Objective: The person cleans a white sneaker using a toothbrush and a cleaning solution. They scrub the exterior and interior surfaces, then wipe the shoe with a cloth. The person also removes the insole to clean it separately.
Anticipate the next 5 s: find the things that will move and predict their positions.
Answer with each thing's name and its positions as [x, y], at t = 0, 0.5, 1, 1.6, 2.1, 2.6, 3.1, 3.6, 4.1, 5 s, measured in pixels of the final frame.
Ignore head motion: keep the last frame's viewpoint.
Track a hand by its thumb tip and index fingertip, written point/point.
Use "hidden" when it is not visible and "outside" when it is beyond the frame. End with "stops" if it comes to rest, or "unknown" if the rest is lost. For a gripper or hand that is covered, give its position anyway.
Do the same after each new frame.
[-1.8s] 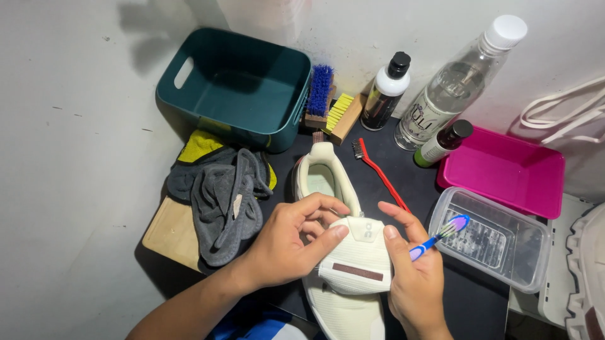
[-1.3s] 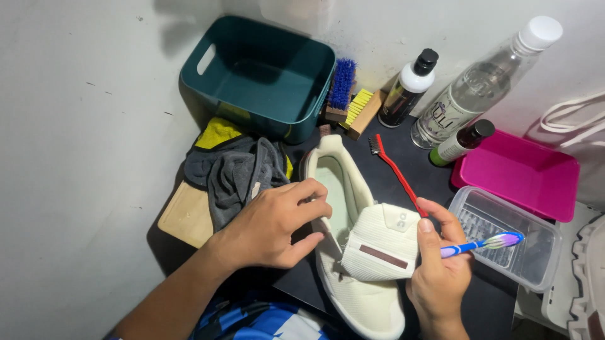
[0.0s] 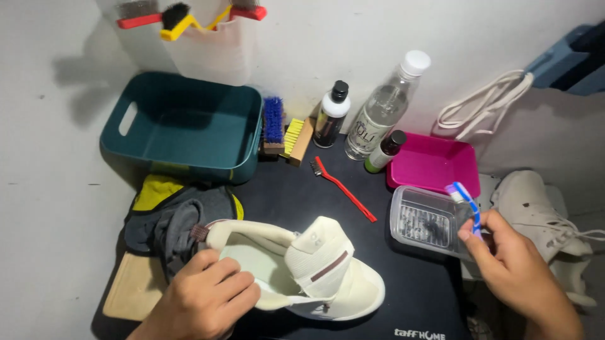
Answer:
white unlaced sneaker: [291, 269] [290, 276] [289, 277] [294, 268] [283, 284] [294, 263] [283, 279] [308, 282] [311, 283] [309, 274]
blue toothbrush: [473, 213] [429, 219] [439, 210] [475, 218] [481, 233] [477, 233] [458, 226] [464, 229] [467, 224] [465, 214]
left hand: [251, 283]/[240, 299] [253, 310]/[262, 313] [247, 310]/[250, 325] [241, 309]/[262, 304] [306, 222]/[314, 213] [334, 201]/[307, 130] [279, 242]/[255, 254] [291, 254]/[275, 273] [288, 262]/[294, 269] [287, 230]/[290, 235]
right hand: [465, 235]/[464, 238] [431, 232]/[444, 232] [445, 223]/[460, 228] [474, 234]/[483, 230] [474, 249]/[477, 250] [474, 248]/[476, 252] [455, 241]/[456, 244] [460, 243]/[464, 246] [462, 239]/[465, 242] [458, 223]/[462, 222]

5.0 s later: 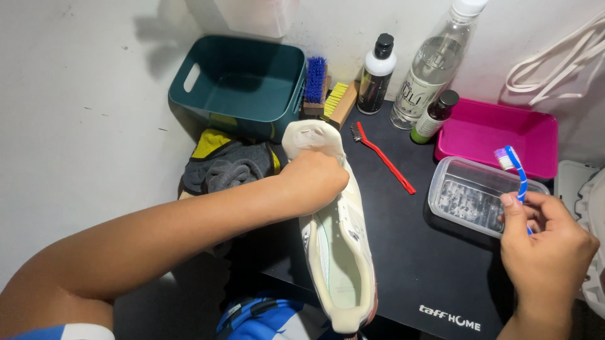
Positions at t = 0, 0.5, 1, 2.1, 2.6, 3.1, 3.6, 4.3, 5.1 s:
white unlaced sneaker: [336, 231] [335, 219] [335, 219] [334, 222] [334, 218] [336, 209] stops
blue toothbrush: [523, 187] [530, 183] [546, 173] hidden [325, 230] [323, 213] [330, 218] [318, 198] [323, 211]
left hand: [318, 185]/[321, 191] [327, 196]/[334, 196] [243, 183]/[251, 179] [315, 146]/[321, 150] [314, 152]/[324, 149] [316, 146]/[327, 141] [318, 147]/[329, 143] [318, 144]/[323, 155] [317, 142]/[326, 148]
right hand: [512, 196]/[518, 196] [518, 191]/[532, 192] [531, 189]/[532, 191] unknown

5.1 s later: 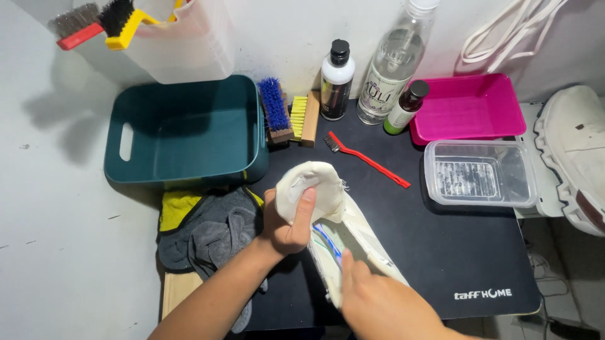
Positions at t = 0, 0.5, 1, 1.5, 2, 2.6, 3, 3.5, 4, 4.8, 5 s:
white unlaced sneaker: [343, 242] [343, 241] [343, 241] [342, 249] [350, 253] [351, 247] stops
blue toothbrush: [334, 248] [339, 251] [325, 240] [338, 272] [490, 182] [474, 180] [502, 183] [507, 194] [524, 205] [544, 212] [527, 211]
left hand: [313, 192]/[321, 190] [310, 188]/[317, 178] [307, 186]/[315, 171] [309, 186]/[315, 174] [307, 187]/[312, 170] stops
right hand: [365, 286]/[337, 243] [374, 304]/[356, 260] [363, 289]/[336, 244] [376, 324]/[355, 278] [525, 216]/[506, 197] [524, 200]/[489, 184] [541, 207]/[521, 187] [545, 218]/[526, 200] [544, 223]/[537, 209] [549, 227]/[555, 219] [540, 228]/[540, 218]

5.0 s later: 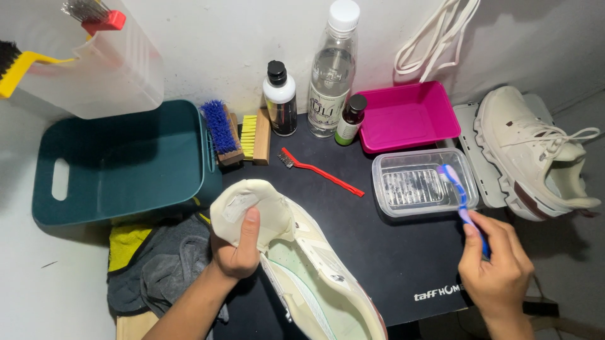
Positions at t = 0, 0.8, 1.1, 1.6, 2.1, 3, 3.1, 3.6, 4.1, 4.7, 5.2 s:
white unlaced sneaker: [302, 264] [302, 266] [295, 269] [288, 268] [287, 268] [282, 260] [283, 261] [284, 271] [283, 265] stops
blue toothbrush: [463, 208] [449, 224] [358, 279] [293, 263] [290, 268] [290, 250] [297, 255] [301, 271] [280, 250] [290, 255] [290, 262]
left hand: [256, 212]/[257, 190] [255, 211]/[255, 188] [251, 213]/[261, 197] [250, 218]/[262, 208] [247, 216]/[260, 205] [248, 215]/[261, 206] [248, 216]/[261, 207] [248, 219]/[260, 208] [246, 217]/[260, 213] [247, 216]/[259, 203] [246, 212]/[259, 198]
right hand: [475, 223]/[474, 214] [460, 249]/[453, 227] [405, 333]/[383, 297] [328, 313]/[308, 272] [326, 310]/[309, 275] [321, 297]/[301, 263] [326, 301]/[302, 265] [319, 305]/[325, 303] [312, 286]/[288, 258] [325, 295]/[295, 261] [329, 303]/[299, 269]

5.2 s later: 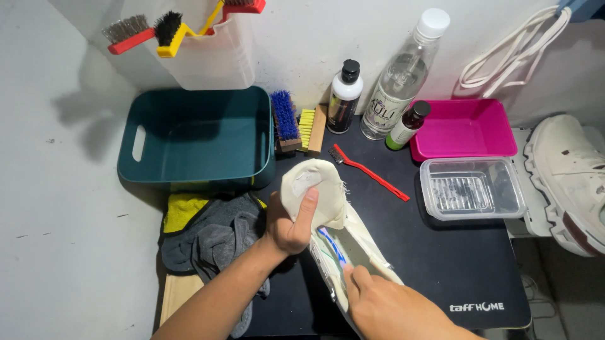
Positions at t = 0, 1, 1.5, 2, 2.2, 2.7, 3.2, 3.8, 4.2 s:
white unlaced sneaker: [342, 244] [345, 244] [343, 243] [343, 243] [344, 244] [344, 245] [352, 255] stops
blue toothbrush: [336, 250] [320, 244] [331, 234] [345, 242] [342, 241] [332, 235] [446, 252] [464, 194] [466, 190]
left hand: [315, 192]/[323, 183] [318, 194]/[326, 186] [317, 193]/[323, 186] [318, 196]/[325, 187] [318, 195]/[324, 188] [317, 195]/[323, 185] [316, 197]/[323, 187] stops
right hand: [370, 295]/[344, 258] [357, 287]/[328, 248] [355, 276]/[338, 240] [369, 287]/[349, 255] [368, 291]/[348, 253] [357, 277]/[337, 243] [521, 324]/[469, 271] [520, 222]/[476, 200] [533, 219]/[484, 194]

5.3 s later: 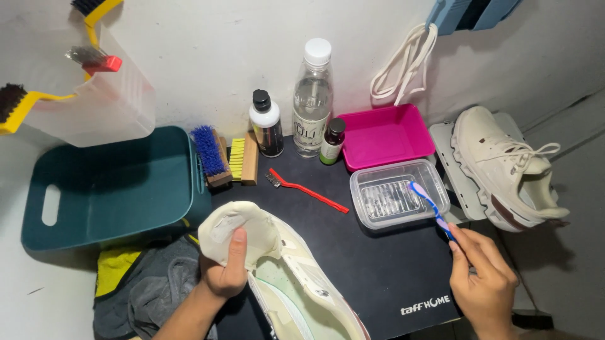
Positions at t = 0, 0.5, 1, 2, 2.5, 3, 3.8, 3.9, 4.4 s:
white unlaced sneaker: [287, 277] [286, 282] [283, 300] [265, 299] [269, 304] [296, 312] [247, 333] [253, 333] [296, 289]
blue toothbrush: [437, 213] [427, 222] [309, 320] [275, 284] [271, 293] outside stops
left hand: [251, 237]/[254, 215] [248, 240]/[259, 219] [237, 238]/[246, 224] [226, 245]/[241, 235] [228, 246]/[242, 237] [254, 240]/[262, 242] [276, 260]/[280, 248] [267, 280]/[261, 260] [253, 339]/[259, 338]
right hand: [455, 241]/[447, 225] [451, 252]/[443, 235] outside/[342, 335] [315, 317]/[306, 296] [312, 317]/[311, 318] [319, 306]/[312, 279] [293, 247]/[295, 244] [300, 249]/[292, 247] [345, 230]/[327, 218]

